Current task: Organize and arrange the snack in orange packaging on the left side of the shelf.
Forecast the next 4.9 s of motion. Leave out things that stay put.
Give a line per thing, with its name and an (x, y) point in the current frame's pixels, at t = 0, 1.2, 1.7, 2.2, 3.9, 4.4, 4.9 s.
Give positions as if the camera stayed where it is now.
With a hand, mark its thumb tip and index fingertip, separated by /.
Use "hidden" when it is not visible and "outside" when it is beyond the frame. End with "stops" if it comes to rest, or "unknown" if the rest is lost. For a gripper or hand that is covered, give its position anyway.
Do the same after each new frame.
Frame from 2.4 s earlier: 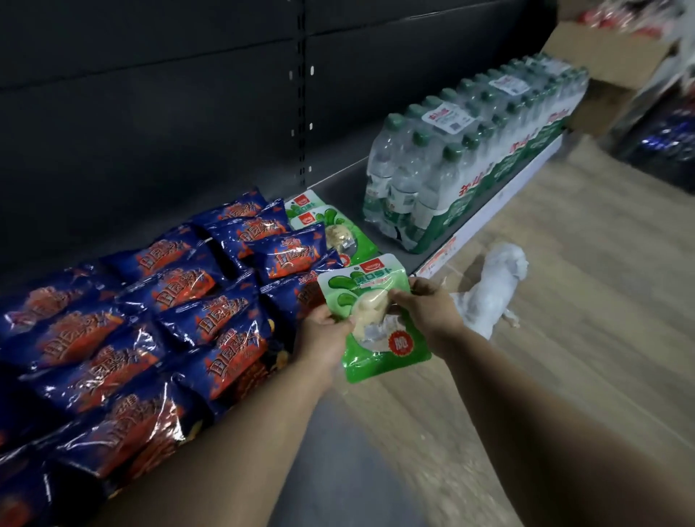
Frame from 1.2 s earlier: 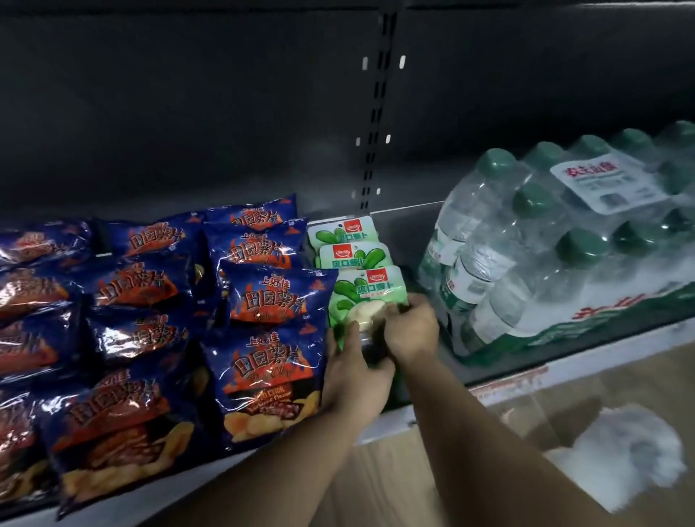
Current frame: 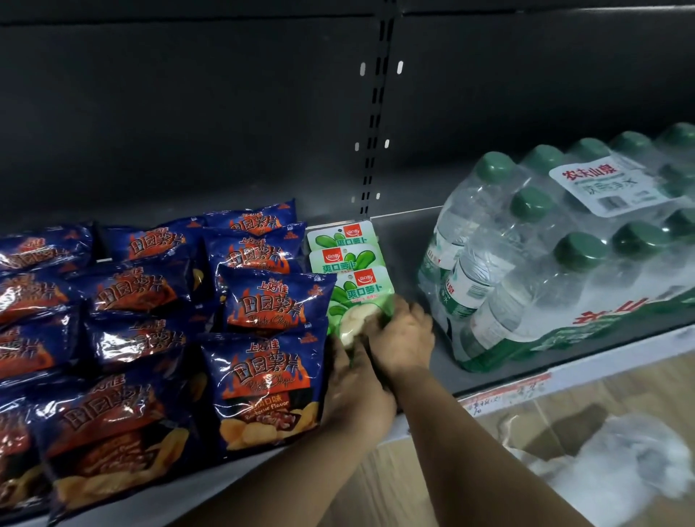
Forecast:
green radish snack pouch: (362, 315) (359, 317) (360, 310) (339, 279) hidden hidden hidden
green radish snack pouch: (347, 261) (347, 261) (345, 250) (325, 213) hidden hidden hidden
green radish snack pouch: (342, 237) (342, 237) (340, 222) (338, 184) hidden hidden hidden
left hand: (383, 369)/(353, 320) (390, 377)/(368, 323) stops
right hand: (376, 313)/(393, 297) (370, 274)/(380, 269) (366, 271)/(365, 266) (349, 236)/(349, 227) unknown

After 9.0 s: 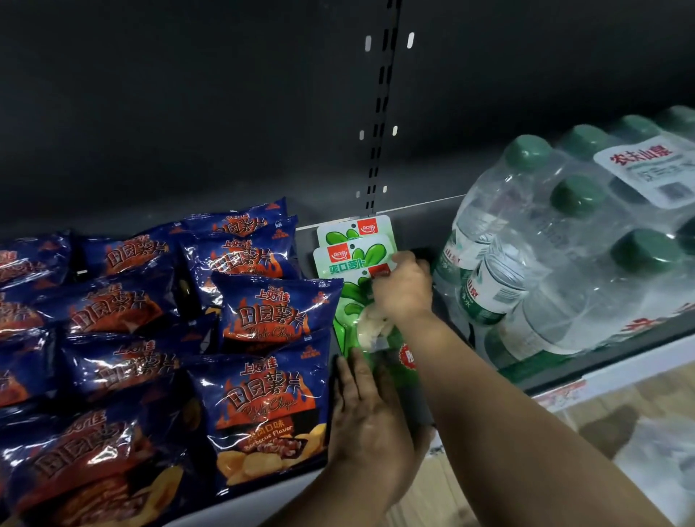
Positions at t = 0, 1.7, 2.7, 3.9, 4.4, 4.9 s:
green radish snack pouch: (377, 326) hidden (383, 311) stops
blue potato chip bag: (92, 467) (92, 467) (92, 467) (92, 467) (92, 467) (111, 459)
blue potato chip bag: (274, 312) (274, 312) (274, 312) (251, 307) stops

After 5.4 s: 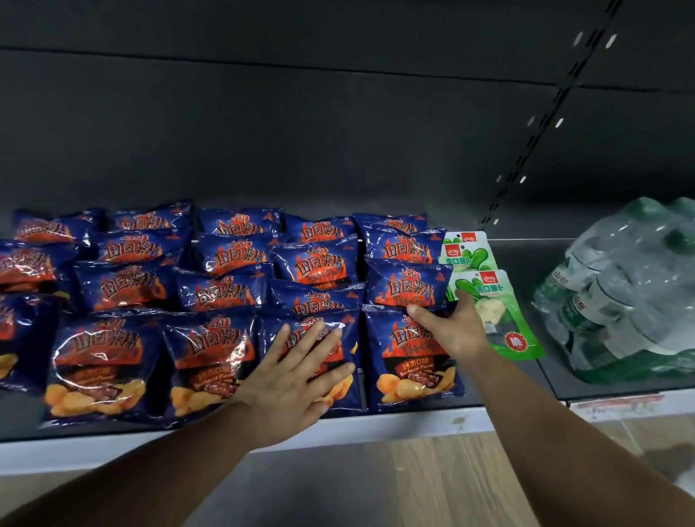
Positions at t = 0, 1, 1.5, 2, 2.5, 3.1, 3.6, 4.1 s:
left hand: (326, 394)/(347, 355) (362, 442)/(387, 396) (331, 385)/(323, 348) (293, 396)/(275, 376) (287, 424)/(275, 417) (293, 406)/(291, 401) (256, 345)/(262, 339) (205, 296)/(214, 257)
right hand: (405, 304)/(438, 290) (425, 296)/(471, 292) (373, 307)/(391, 306) (306, 351)/(331, 359) (316, 369)/(345, 382) (280, 372)/(301, 386) (280, 329)/(294, 330) (216, 278)/(255, 251)

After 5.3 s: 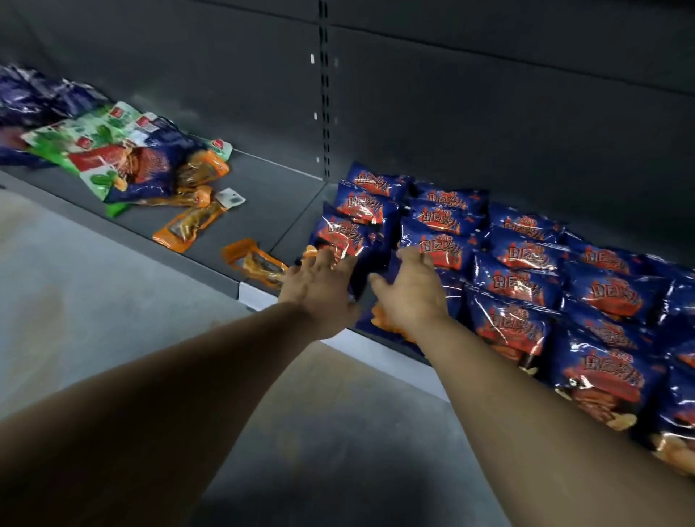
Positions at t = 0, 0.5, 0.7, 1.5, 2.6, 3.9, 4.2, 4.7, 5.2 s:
orange snack packet with white top: (264, 266) (268, 265) (260, 265) (268, 273) (267, 236) (268, 187) (264, 187) (272, 206) (277, 206)
left hand: (362, 293)/(352, 243) (249, 275)/(253, 236) (228, 268)/(237, 233) (244, 261)/(248, 235) (255, 233)/(242, 236) (241, 184)/(237, 182) (239, 185)/(242, 185) (248, 203)/(253, 201) (254, 200)/(259, 200)
right hand: (372, 269)/(399, 248) (254, 265)/(279, 248) (231, 257)/(260, 244) (267, 246)/(286, 235) (266, 205)/(271, 203) (244, 191)/(243, 195) (243, 191)/(240, 195) (251, 197)/(263, 205) (265, 193)/(267, 199)

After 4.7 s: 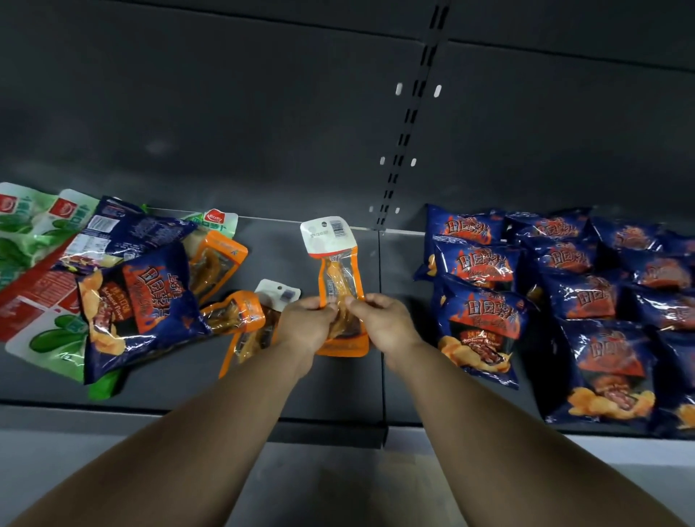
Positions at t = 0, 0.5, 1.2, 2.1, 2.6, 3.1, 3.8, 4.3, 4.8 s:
orange snack packet with white top: (339, 286) (351, 287) (352, 300) (348, 322) (338, 293) (346, 310) (339, 332) (339, 338) (338, 319)
left hand: (333, 303)/(340, 299) (343, 299)/(351, 295) (297, 280)/(308, 293) (350, 308)/(351, 320) (337, 289)/(344, 292) (350, 315)/(351, 317) (296, 271)/(314, 292) (309, 280)/(316, 293) (296, 276)/(302, 282)
right hand: (341, 296)/(347, 297) (360, 285)/(363, 291) (347, 304)/(351, 289) (360, 310)/(356, 282) (376, 263)/(372, 284) (354, 294)/(354, 297) (347, 315)/(343, 320) (342, 320)/(338, 324) (355, 294)/(354, 313)

